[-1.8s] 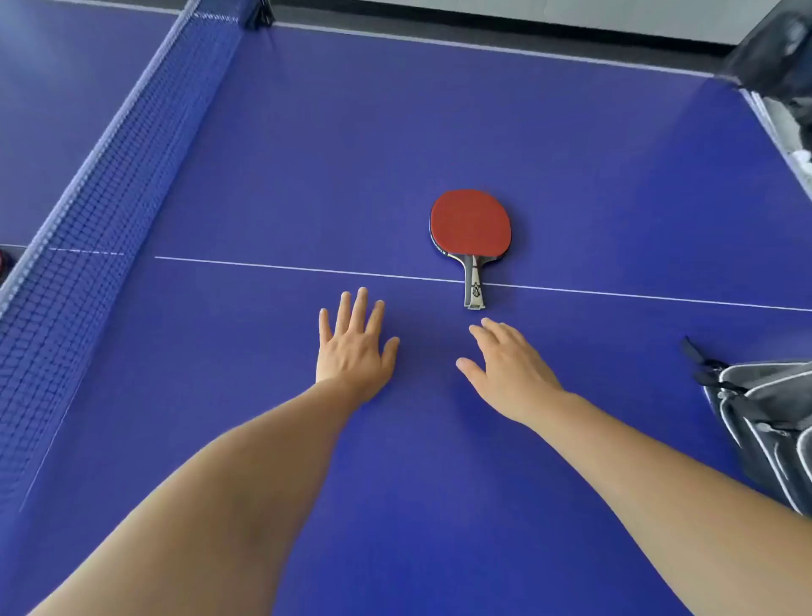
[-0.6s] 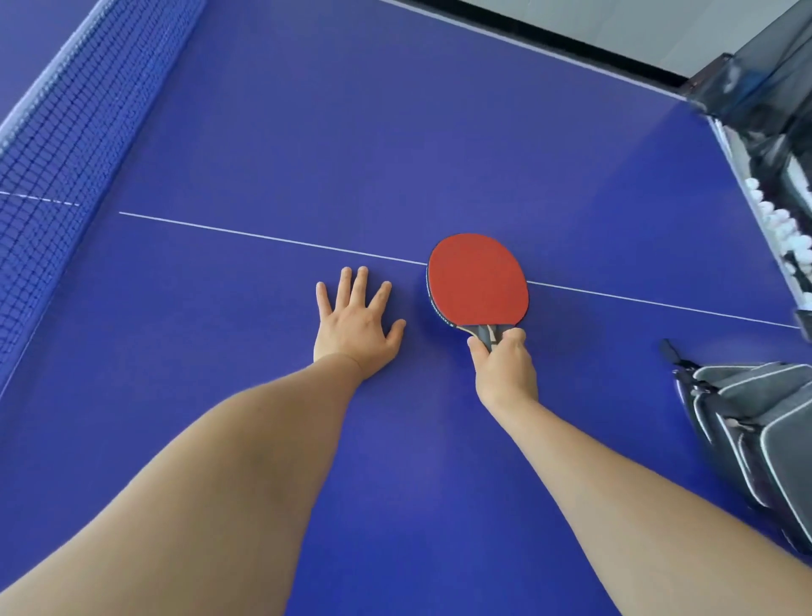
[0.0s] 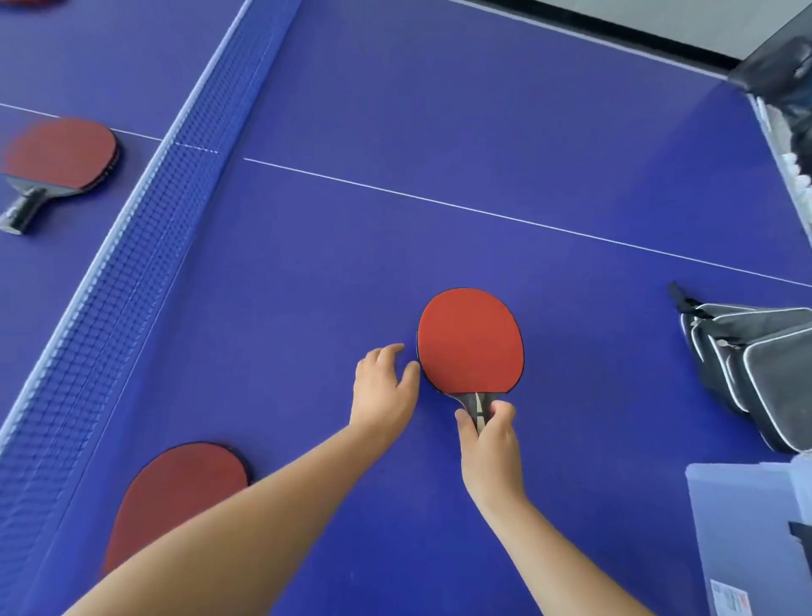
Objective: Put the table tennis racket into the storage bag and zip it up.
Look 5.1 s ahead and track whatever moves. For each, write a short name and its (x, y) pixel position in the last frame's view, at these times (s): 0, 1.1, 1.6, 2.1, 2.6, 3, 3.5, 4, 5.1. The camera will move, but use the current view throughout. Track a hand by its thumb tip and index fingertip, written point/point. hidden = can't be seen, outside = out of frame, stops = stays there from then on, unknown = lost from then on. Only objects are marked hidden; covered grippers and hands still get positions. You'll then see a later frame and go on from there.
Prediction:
red table tennis racket: (471, 351) (173, 560) (187, 533) (193, 524) (196, 517) (179, 520) stops
left hand: (415, 364)/(405, 347) outside/(103, 615) outside/(128, 590) outside/(131, 610) outside outside/(68, 607) (371, 538)/(355, 490) (677, 465)/(670, 437) (782, 395)/(751, 354)
right hand: (464, 408)/(482, 411) outside outside outside/(299, 614) outside/(298, 613) outside/(313, 604) (539, 614)/(533, 560) outside (786, 483)/(789, 446)

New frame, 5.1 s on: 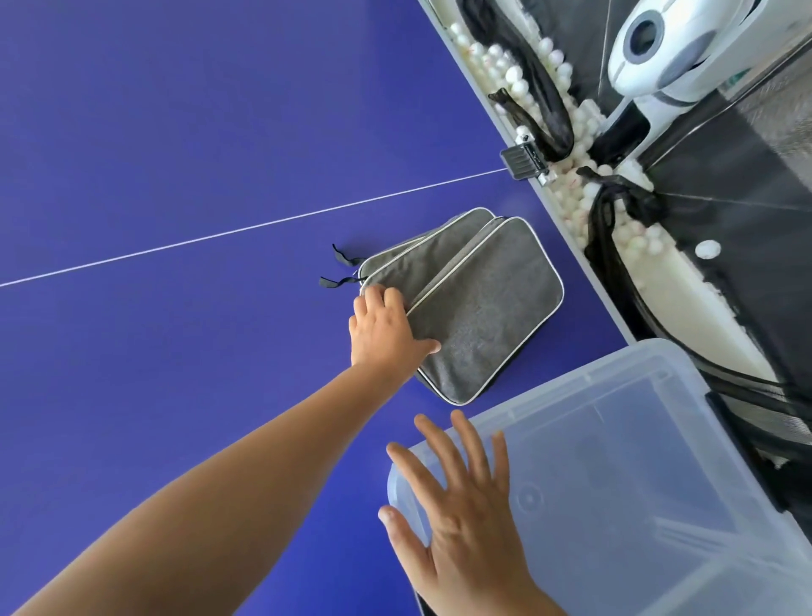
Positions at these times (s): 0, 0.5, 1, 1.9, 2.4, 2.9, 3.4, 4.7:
gray zippered racket bag with white piping: (485, 309) (413, 319) (170, 513) outside hidden outside hidden outside
left hand: (441, 341)/(402, 308) (372, 362)/(326, 337) (136, 574)/(49, 574) unknown
right hand: (383, 510)/(390, 449) (387, 503)/(392, 450) (364, 523)/(393, 450) outside unknown

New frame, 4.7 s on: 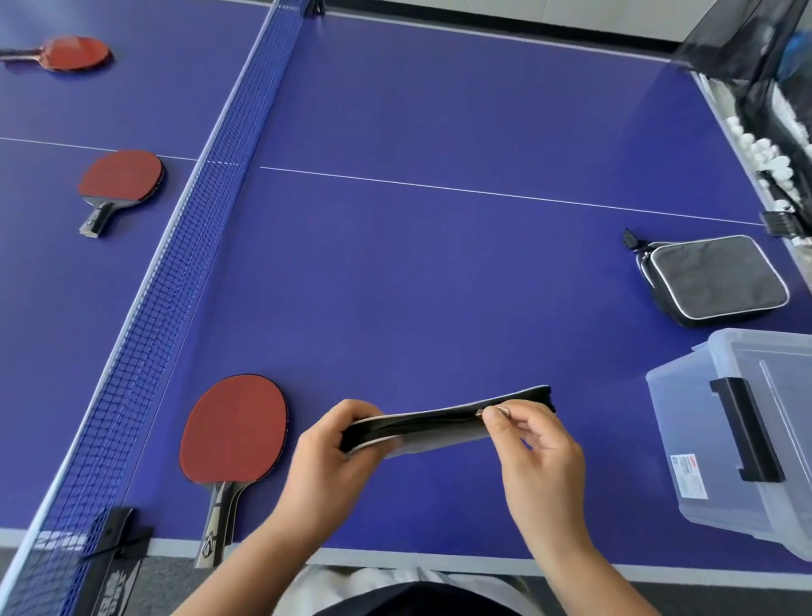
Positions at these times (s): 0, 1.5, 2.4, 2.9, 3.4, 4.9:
gray zippered racket bag with white piping: (444, 425) (447, 430) (447, 445) (445, 437) (432, 426) (416, 420)
left hand: (389, 439)/(384, 427) (425, 428)/(417, 424) (411, 425)/(425, 380) (384, 405)/(379, 347) (339, 412)/(342, 383) (275, 484)/(201, 470)
right hand: (486, 413)/(484, 421) (532, 386)/(524, 377) (420, 459)/(425, 382) (486, 436)/(485, 370) (511, 412)/(515, 383) (427, 457)/(441, 413)

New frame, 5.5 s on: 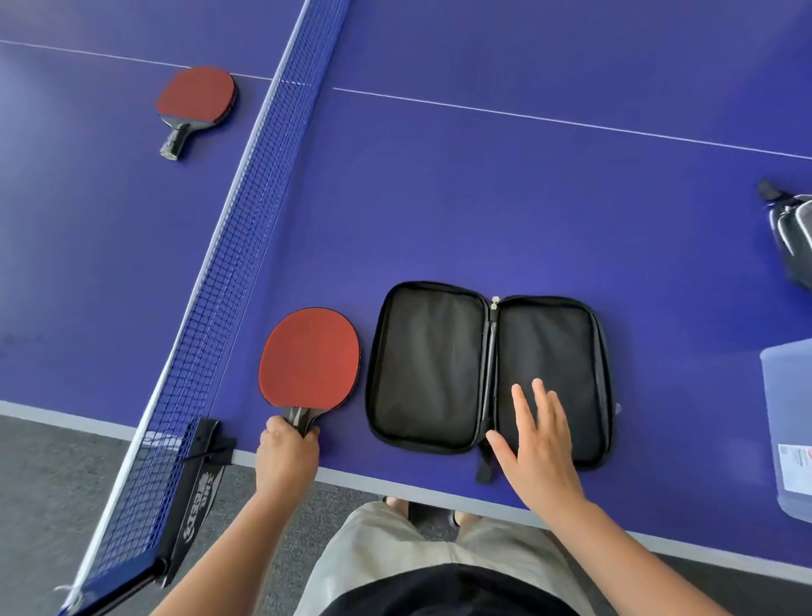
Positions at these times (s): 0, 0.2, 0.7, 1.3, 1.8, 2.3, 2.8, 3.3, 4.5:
red table tennis racket: (308, 367) (313, 365) (557, 357) (562, 352) (561, 355) (559, 354) (559, 355) hidden hidden
red table tennis racket: (312, 375) (317, 373) (559, 365) (562, 359) (558, 362) (554, 361) (554, 362) hidden hidden
gray zippered racket bag with white piping: (488, 373) (488, 373) (488, 373) (488, 373) (488, 373) (488, 373) (505, 372) (563, 368) (572, 385)
left hand: (312, 428)/(289, 436) (315, 429)/(296, 437) (539, 421)/(524, 422) (557, 411)/(534, 407) (577, 418)/(532, 407) (431, 378)/(377, 360) (425, 389)/(412, 353) (672, 437)/(658, 387) (525, 348)/(507, 342)
right hand: (493, 438)/(520, 390) (504, 433)/(531, 388) (588, 371)/(578, 354) (593, 365)/(591, 359) (596, 368)/(611, 355) (531, 389)/(539, 363) (543, 383)/(547, 361) (640, 369)/(633, 366) (610, 378)/(623, 345)

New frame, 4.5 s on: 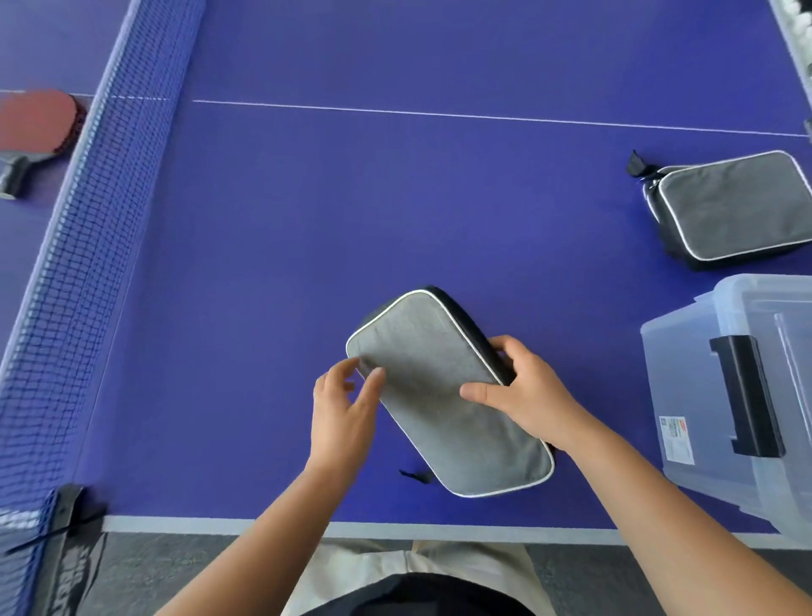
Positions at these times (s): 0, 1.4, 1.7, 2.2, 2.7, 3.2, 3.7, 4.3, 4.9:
gray zippered racket bag with white piping: (447, 394) (430, 440) (430, 430) (424, 419) (424, 410) (463, 393) (433, 396) (409, 393) (319, 358)
left hand: (378, 368)/(369, 361) (381, 430)/(376, 432) (371, 444)/(360, 435) (391, 462)/(387, 401) (429, 434)/(424, 392) (437, 429)/(426, 392) (412, 430)/(398, 401) (403, 437)/(373, 376) (225, 407)/(216, 386)
right hand: (460, 390)/(476, 350) (403, 457)/(390, 423) (408, 454)/(386, 405) (386, 425)/(385, 418) (523, 388)/(521, 383) (554, 376)/(550, 378) (536, 381)/(535, 376) (422, 432)/(407, 364) (341, 326)/(346, 313)

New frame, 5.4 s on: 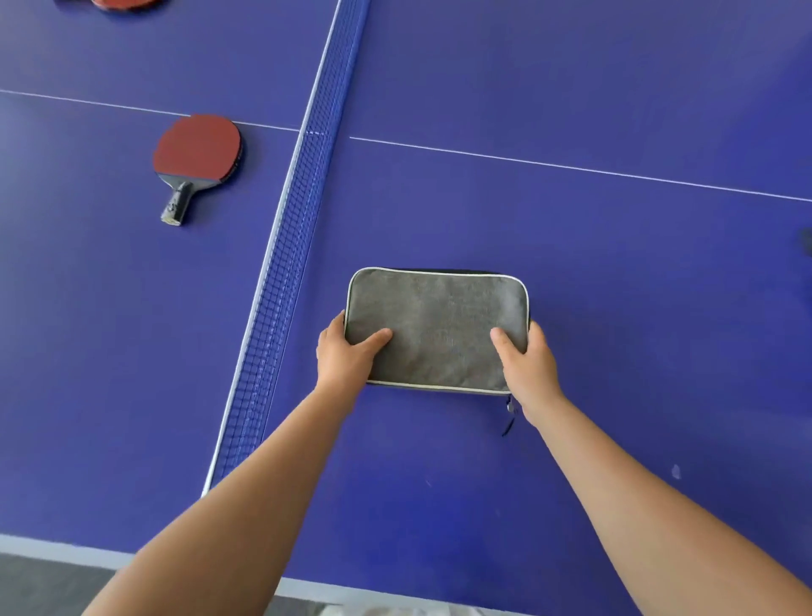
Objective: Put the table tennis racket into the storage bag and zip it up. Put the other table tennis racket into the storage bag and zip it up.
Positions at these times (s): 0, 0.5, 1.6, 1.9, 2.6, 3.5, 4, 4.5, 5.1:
gray zippered racket bag with white piping: (436, 330) (425, 235) (414, 230) stops
left hand: (389, 331)/(370, 320) (386, 227)/(365, 226) (426, 487)/(383, 449) outside outside outside outside outside (70, 217)/(72, 192)
right hand: (496, 329)/(502, 323) (470, 230)/(490, 233) (508, 470)/(526, 427) outside/(523, 566) outside outside outside outside/(27, 360) (113, 220)/(160, 213)

